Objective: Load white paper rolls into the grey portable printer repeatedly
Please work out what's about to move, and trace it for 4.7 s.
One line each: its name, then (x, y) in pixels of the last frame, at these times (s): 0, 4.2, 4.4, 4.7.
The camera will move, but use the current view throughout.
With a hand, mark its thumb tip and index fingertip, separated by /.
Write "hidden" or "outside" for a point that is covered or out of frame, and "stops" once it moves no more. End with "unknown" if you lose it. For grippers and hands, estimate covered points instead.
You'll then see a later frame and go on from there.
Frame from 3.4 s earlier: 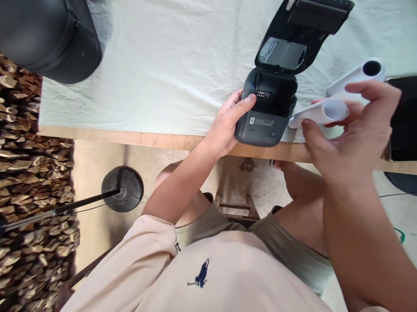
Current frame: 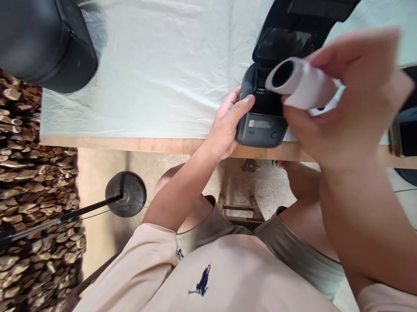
white paper roll with wide black core: (301, 82) hidden (403, 51) (367, 77)
left hand: (254, 92)/(261, 90) (242, 85)/(272, 87) (243, 83)/(271, 86) (247, 83)/(276, 88)

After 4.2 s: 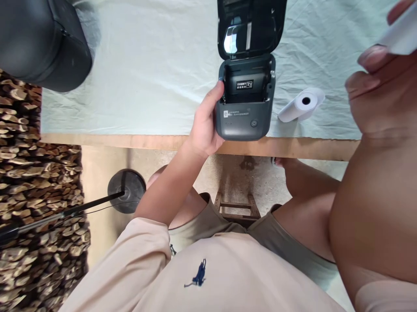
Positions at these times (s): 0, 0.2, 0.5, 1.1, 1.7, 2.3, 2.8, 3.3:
grey portable printer: (246, 97) (246, 98) (248, 96) (248, 96) (251, 98) (259, 99) (258, 97) (257, 95)
white paper roll with wide black core: hidden (388, 41) (352, 69) (361, 74) stops
left hand: (223, 80)/(252, 82) (223, 78)/(250, 80) (226, 78)/(254, 82) (228, 78)/(257, 81) (230, 77)/(260, 84) (239, 79)/(264, 75) (240, 77)/(271, 75) (238, 77)/(263, 77)

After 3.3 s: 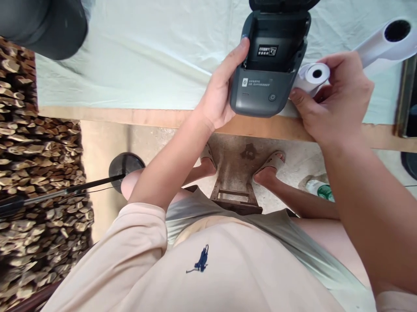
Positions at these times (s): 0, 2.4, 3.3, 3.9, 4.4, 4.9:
grey portable printer: (268, 66) (269, 65) (267, 59) (274, 61) (268, 58) (261, 54)
white paper roll with narrow core: (310, 80) hidden (270, 49) (268, 92) (259, 91) (252, 83)
left hand: (249, 41)/(277, 43) (257, 41)/(268, 50) (263, 61)/(262, 49) (261, 88)/(259, 21) (259, 38)/(262, 41) (236, 54)/(238, 59)

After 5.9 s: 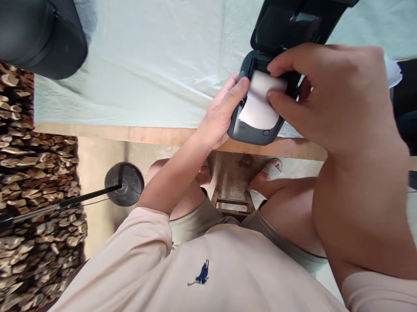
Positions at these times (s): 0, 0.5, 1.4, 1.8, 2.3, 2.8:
grey portable printer: (264, 98) (266, 103) (252, 88) (252, 88) (253, 88) (256, 94)
white paper roll with narrow core: (267, 88) (269, 100) (321, 54) (299, 76) (301, 80) (301, 80)
white paper roll with wide black core: (393, 73) (393, 73) (393, 73) (393, 73) (355, 76) (389, 27)
left hand: (246, 74)/(261, 74) (252, 78)/(258, 64) (226, 67)/(252, 71) (228, 67)/(256, 70) (229, 65)/(261, 67) (234, 72)/(253, 74)
right hand: (270, 97)/(265, 76) (271, 109)/(270, 95) (302, 65)/(328, 44) (285, 97)/(298, 65) (321, 97)/(357, 63) (404, 32)/outside

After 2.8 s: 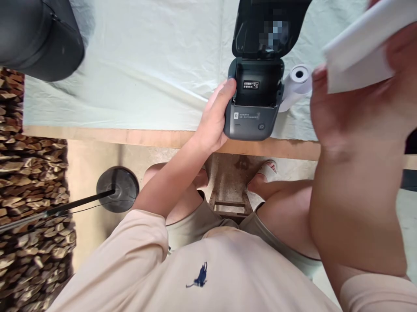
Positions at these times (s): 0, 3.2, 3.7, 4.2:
grey portable printer: (254, 98) (268, 98) (258, 100) (257, 95)
white paper roll with wide black core: (368, 43) (263, 118) (251, 129) (252, 117)
left hand: (233, 77)/(251, 79) (246, 87)/(242, 68) (247, 96)/(258, 74) (232, 86)/(225, 101)

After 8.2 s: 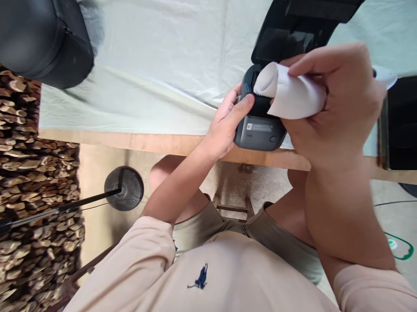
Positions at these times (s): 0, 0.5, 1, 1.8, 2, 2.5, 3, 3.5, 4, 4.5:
white paper roll with narrow core: (290, 90) (351, 52) (350, 55) (292, 97) (285, 103) (269, 120) (292, 94) (300, 98) (286, 111) (263, 127)
left hand: (251, 90)/(261, 86) (239, 88)/(259, 74) (249, 90)/(261, 83) (256, 97)/(267, 84) (242, 88)/(265, 80) (237, 76)/(263, 68) (251, 84)/(255, 70) (246, 92)/(254, 73) (233, 80)/(243, 65) (237, 82)/(269, 67)
right hand: (284, 105)/(288, 78) (334, 77)/outside (310, 97)/(366, 19) (284, 103)/(286, 85) (282, 111)/(282, 91) (268, 118)/(257, 104) (281, 99)/(284, 82) (289, 102)/(293, 89) (285, 117)/(279, 103) (266, 124)/(248, 112)

